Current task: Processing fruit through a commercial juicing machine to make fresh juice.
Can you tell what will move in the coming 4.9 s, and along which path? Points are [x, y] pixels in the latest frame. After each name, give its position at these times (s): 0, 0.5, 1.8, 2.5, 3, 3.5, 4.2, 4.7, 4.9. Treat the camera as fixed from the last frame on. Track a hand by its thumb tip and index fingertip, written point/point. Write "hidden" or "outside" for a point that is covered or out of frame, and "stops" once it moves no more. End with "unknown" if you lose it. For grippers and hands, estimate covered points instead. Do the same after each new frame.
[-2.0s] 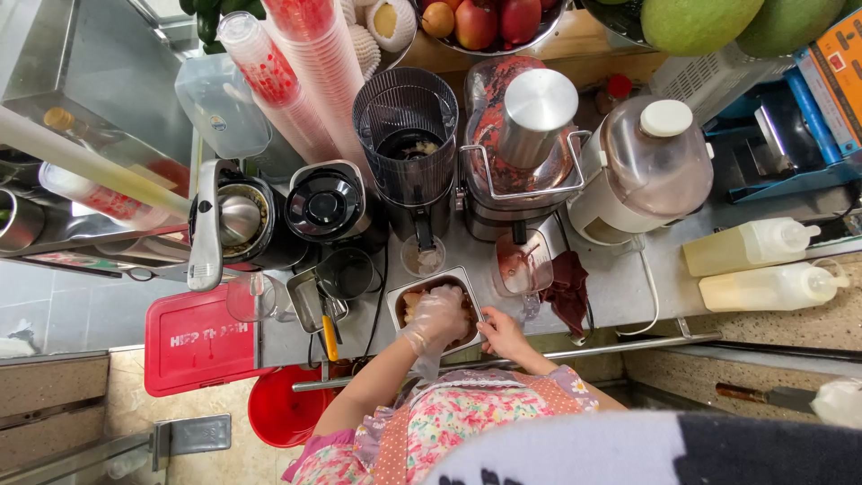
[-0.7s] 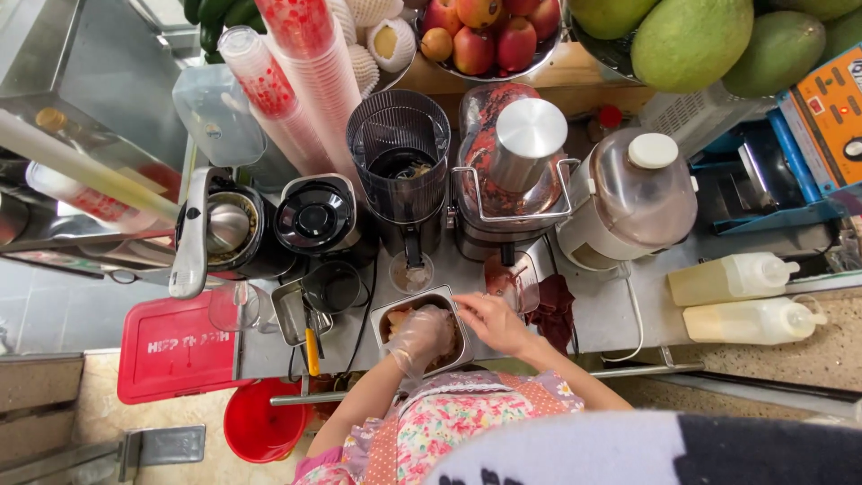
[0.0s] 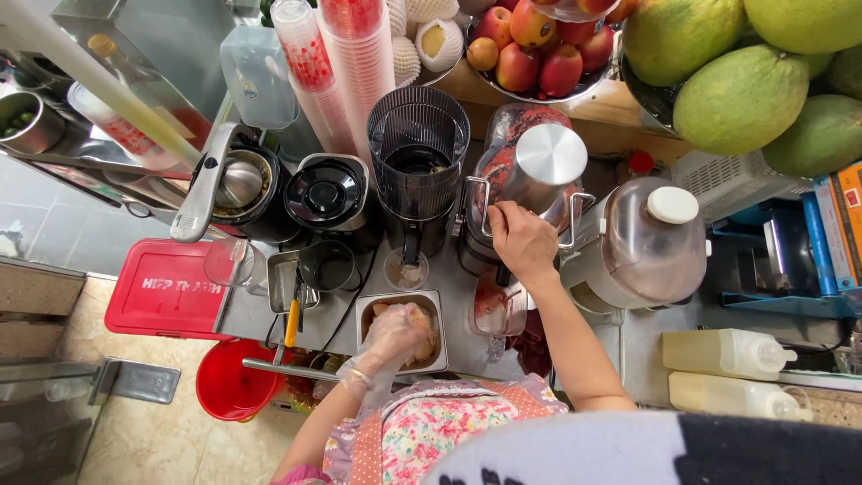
handful of peeled pomelo pieces: [412, 318] [393, 316] [420, 110] [419, 125] [422, 159] stops
left hand: [421, 327]/[420, 316] [417, 324]/[408, 324] [428, 131]/[425, 129] [422, 143]/[418, 120] [423, 131]/[421, 133] [442, 133]/[440, 134] [405, 267]/[416, 267] [411, 266]/[424, 267] [413, 266]/[426, 268]

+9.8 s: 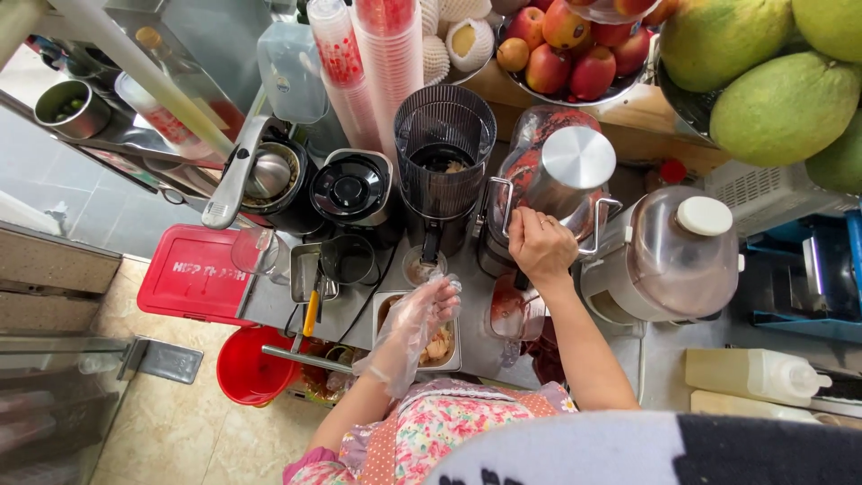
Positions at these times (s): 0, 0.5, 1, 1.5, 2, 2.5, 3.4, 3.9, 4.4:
left hand: [438, 281]/[447, 283] [437, 280]/[447, 282] [439, 281]/[447, 284] [438, 282]/[446, 284] [438, 286]/[447, 288] [442, 284]/[451, 287] [355, 221]/[376, 222] [333, 161]/[353, 171] [347, 157]/[364, 167]
right hand: [518, 211]/[521, 215] [516, 210]/[519, 214] [518, 209]/[522, 215] [517, 209]/[522, 213] [516, 211]/[522, 214] [518, 211]/[523, 214] [544, 211]/[546, 207] [560, 221]/[561, 214] [563, 225]/[567, 218]

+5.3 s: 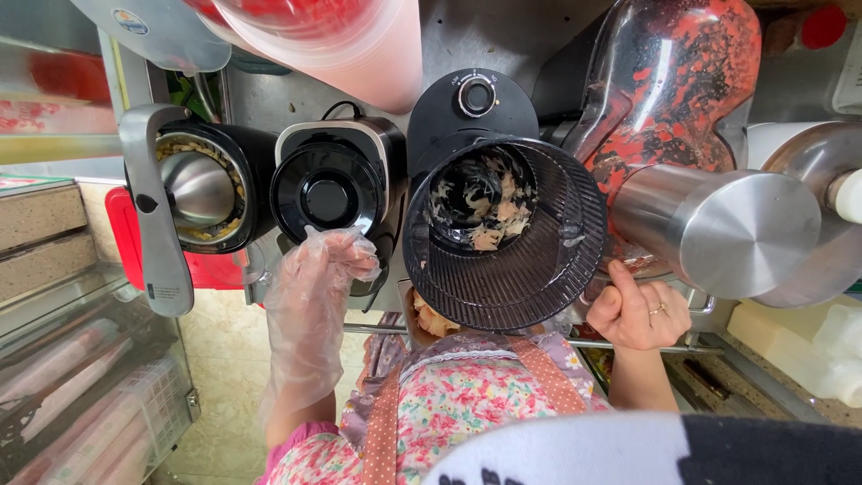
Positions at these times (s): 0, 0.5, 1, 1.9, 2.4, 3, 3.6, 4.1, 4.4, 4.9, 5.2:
left hand: [315, 244]/[348, 235] [319, 252]/[349, 244] [366, 339]/[401, 303] [525, 241]/[534, 229] [489, 282]/[499, 269] [489, 257]/[496, 243] [375, 449]/[410, 447] [448, 345]/[451, 304] [424, 309]/[459, 284] [272, 360]/[344, 305] [290, 353]/[366, 300]
right hand: [616, 285]/[622, 260] [617, 283]/[623, 261] [613, 284]/[616, 262] [613, 296]/[621, 270] [613, 296]/[619, 271] [613, 298]/[620, 274] [613, 292]/[617, 270] [583, 253]/[585, 248] [565, 249]/[569, 252] [745, 414]/[638, 293] [729, 398]/[625, 291]

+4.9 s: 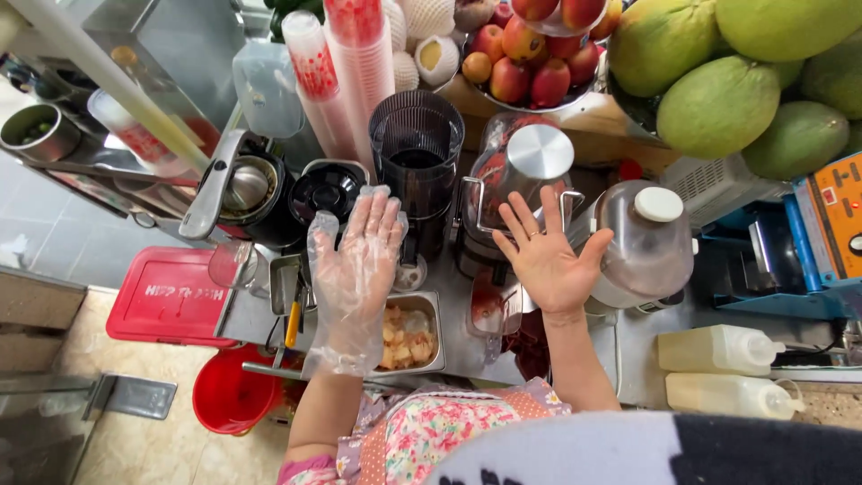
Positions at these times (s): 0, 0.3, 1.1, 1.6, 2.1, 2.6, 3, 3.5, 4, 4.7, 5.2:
square steel pan of fruit pieces: [403, 334] [403, 334] [403, 334] [403, 334] [403, 334] [403, 334] [414, 318] [415, 319] [420, 321] [419, 333] [416, 335]
left hand: [314, 224]/[371, 191] [326, 226]/[383, 196] [357, 234]/[409, 216] [386, 243]/[422, 238] [396, 254]/[418, 248] [358, 282]/[379, 275] [362, 307]/[378, 301] [368, 305]/[381, 299] [437, 325]/[452, 303] [429, 352]/[433, 330] [439, 350]/[431, 341]
right hand: [613, 233]/[544, 187] [606, 235]/[539, 194] [564, 251]/[504, 227] [498, 281]/[481, 277] [492, 287]/[477, 283] [463, 353]/[463, 346] [450, 349]/[453, 354] [453, 348]/[452, 349] stops

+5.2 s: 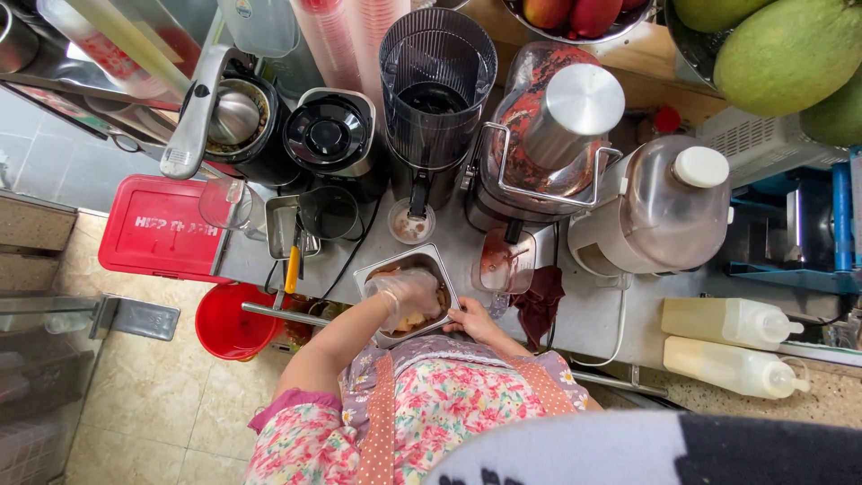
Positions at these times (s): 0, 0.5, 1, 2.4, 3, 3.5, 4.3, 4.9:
handful of peeled pomelo pieces: hidden hidden [424, 291] [438, 46] hidden hidden hidden hidden
left hand: [434, 312]/[425, 302] [432, 305]/[425, 295] [439, 290]/[432, 282] [447, 31]/[459, 22] [455, 56]/[459, 60] [469, 41]/[471, 35] [433, 245]/[440, 234] [443, 264]/[447, 257]
right hand: [449, 309]/[446, 308] [450, 307]/[445, 306] [453, 310]/[449, 312] [524, 146]/[526, 141] [524, 150]/[525, 146] [522, 152]/[524, 146] [528, 155]/[530, 148] [530, 151]/[532, 146]

